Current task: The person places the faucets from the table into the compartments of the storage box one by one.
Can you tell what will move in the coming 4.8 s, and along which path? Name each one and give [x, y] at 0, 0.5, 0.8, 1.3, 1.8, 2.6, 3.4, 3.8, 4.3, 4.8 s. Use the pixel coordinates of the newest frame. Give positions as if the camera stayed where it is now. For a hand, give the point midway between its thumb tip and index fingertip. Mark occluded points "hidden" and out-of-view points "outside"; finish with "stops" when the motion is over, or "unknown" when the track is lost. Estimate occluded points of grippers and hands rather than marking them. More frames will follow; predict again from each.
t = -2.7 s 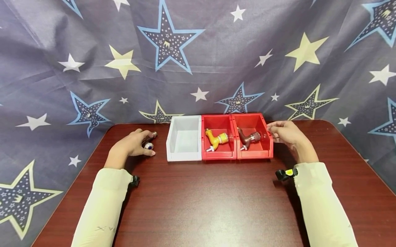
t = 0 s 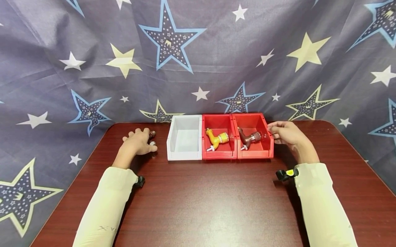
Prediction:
brown plastic faucet: [150, 139] [149, 131] [145, 135] [137, 143] [136, 142] [142, 142] [145, 135] [151, 126] [163, 121] [184, 126]
left hand: [148, 140] [148, 134] [146, 135] [136, 142] [135, 147] [144, 145] [147, 139] [153, 130] [163, 126] [184, 132]

